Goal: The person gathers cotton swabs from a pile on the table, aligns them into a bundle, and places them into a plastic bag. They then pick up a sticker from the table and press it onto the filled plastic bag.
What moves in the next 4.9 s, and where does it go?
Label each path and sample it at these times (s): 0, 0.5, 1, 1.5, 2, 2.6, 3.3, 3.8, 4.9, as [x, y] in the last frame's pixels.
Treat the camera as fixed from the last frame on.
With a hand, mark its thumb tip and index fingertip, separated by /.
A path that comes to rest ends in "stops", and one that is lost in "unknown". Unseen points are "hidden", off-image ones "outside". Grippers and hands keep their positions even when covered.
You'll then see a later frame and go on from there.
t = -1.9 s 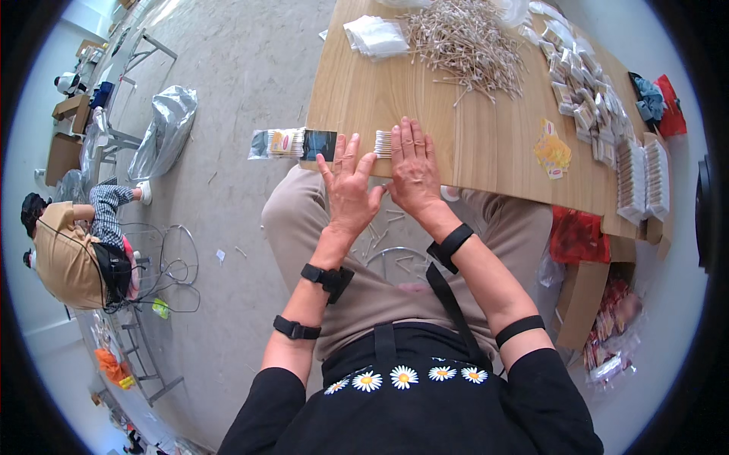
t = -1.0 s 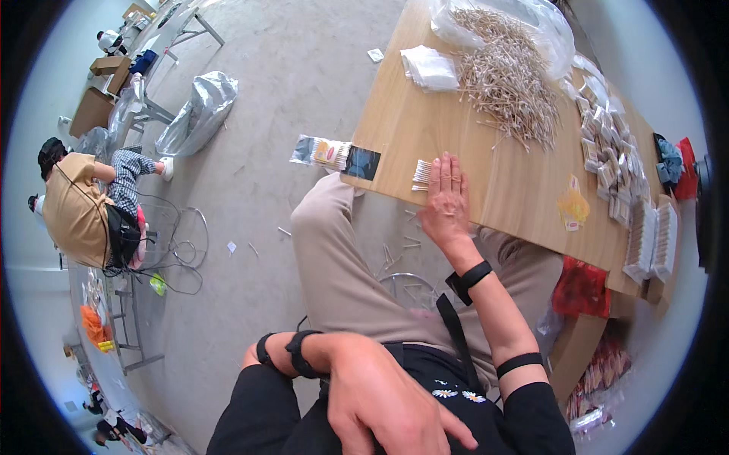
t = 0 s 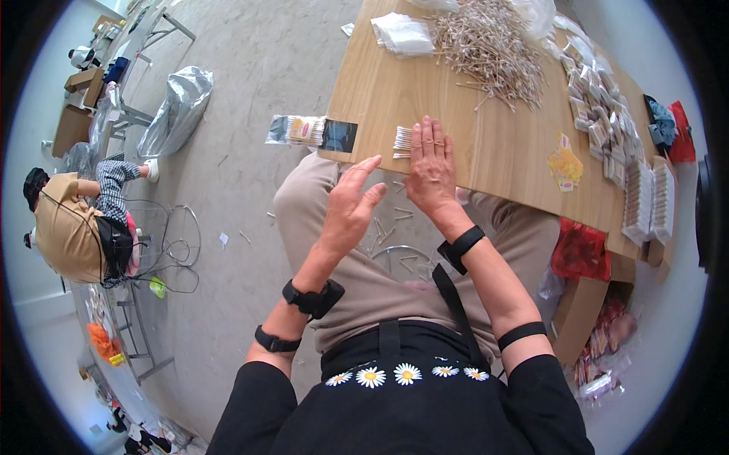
left hand: [381, 185]/[380, 157] [396, 183]/[398, 161] [397, 178]/[401, 158] [394, 179]/[398, 160] [389, 177]/[393, 159] [393, 168]/[397, 150] [392, 159]/[396, 145] [391, 154]/[396, 141] [392, 149]/[396, 139]

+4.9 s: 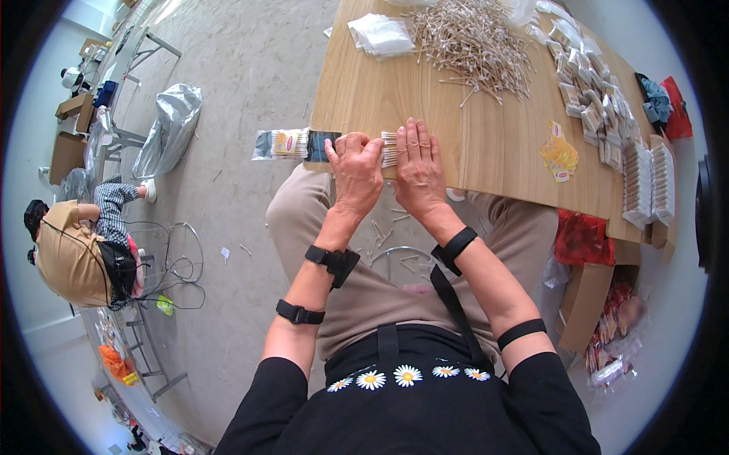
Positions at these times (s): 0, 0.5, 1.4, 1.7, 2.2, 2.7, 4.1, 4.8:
row of cotton swabs: [394, 149] [394, 149] [389, 153] [392, 155] [402, 152] [395, 153] [326, 146] [320, 144]
small clear swab bag with yellow label: [282, 144] [282, 144] [282, 144] [282, 144] [282, 144] [282, 144] [298, 147] [288, 145]
left hand: [379, 154]/[382, 144] [380, 151]/[382, 138] [396, 197]/[376, 142] [396, 192]/[385, 136] unknown

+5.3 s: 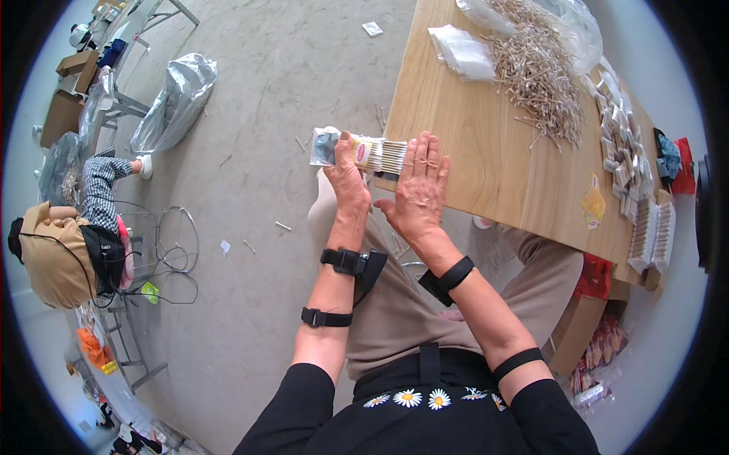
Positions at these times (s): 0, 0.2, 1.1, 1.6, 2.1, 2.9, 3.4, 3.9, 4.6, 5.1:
row of cotton swabs: [394, 157] [392, 156] [374, 153] [374, 155] [367, 157] [366, 154] [366, 153] hidden hidden hidden
small clear swab bag with yellow label: [351, 150] [352, 150] [356, 150] [356, 151] [353, 152] [347, 151] [347, 150] [339, 149] [270, 171] [357, 209]
left hand: [343, 136]/[342, 134] [344, 135]/[344, 135] [319, 133]/[332, 133] [331, 134]/[332, 134] [327, 135]/[333, 137] [348, 136]/[347, 135] [355, 134]/[350, 135] [358, 137]/[355, 134] [278, 149]/[294, 151] [370, 171]/[389, 167]
right hand: [378, 203]/[415, 143] [375, 199]/[412, 141] [371, 199]/[402, 135] [369, 199]/[399, 135] [366, 195]/[385, 134] [370, 184]/[386, 135] [373, 187]/[388, 137] [371, 174]/[370, 135] [325, 172]/[318, 139] [397, 196]/[399, 191]

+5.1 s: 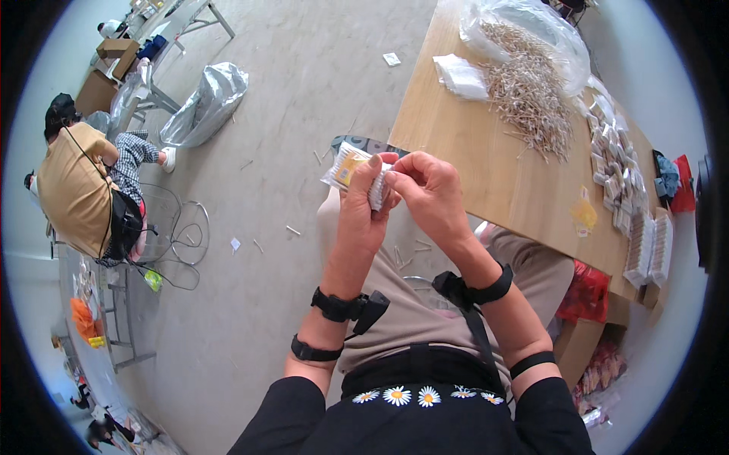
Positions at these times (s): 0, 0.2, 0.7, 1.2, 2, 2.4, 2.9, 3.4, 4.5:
small clear swab bag with yellow label: [357, 173] [376, 177] [403, 175] [409, 176] [446, 184] [456, 220] [469, 224] stops
left hand: [371, 157]/[387, 158] [392, 160]/[406, 164] [408, 156]/[420, 158] [400, 151]/[421, 156] [412, 190]/[407, 178] [448, 216]/[466, 186] [455, 217]/[459, 189] [462, 220]/[470, 190] [457, 221]/[460, 190]
right hand: [391, 178]/[393, 176] [417, 182]/[418, 181] [436, 198]/[438, 203] [446, 194]/[444, 205] [478, 201]/[484, 201] [482, 220]/[480, 216] [473, 232]/[485, 213] [460, 250]/[465, 240] [461, 250]/[466, 238]

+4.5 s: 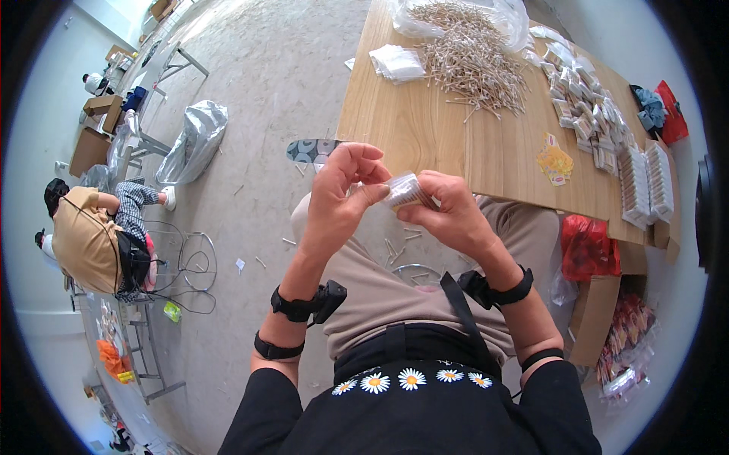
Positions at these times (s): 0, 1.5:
left hand: [385, 188]/[379, 159] [385, 198]/[388, 182]
right hand: [403, 216]/[406, 204] [404, 198]/[409, 193]

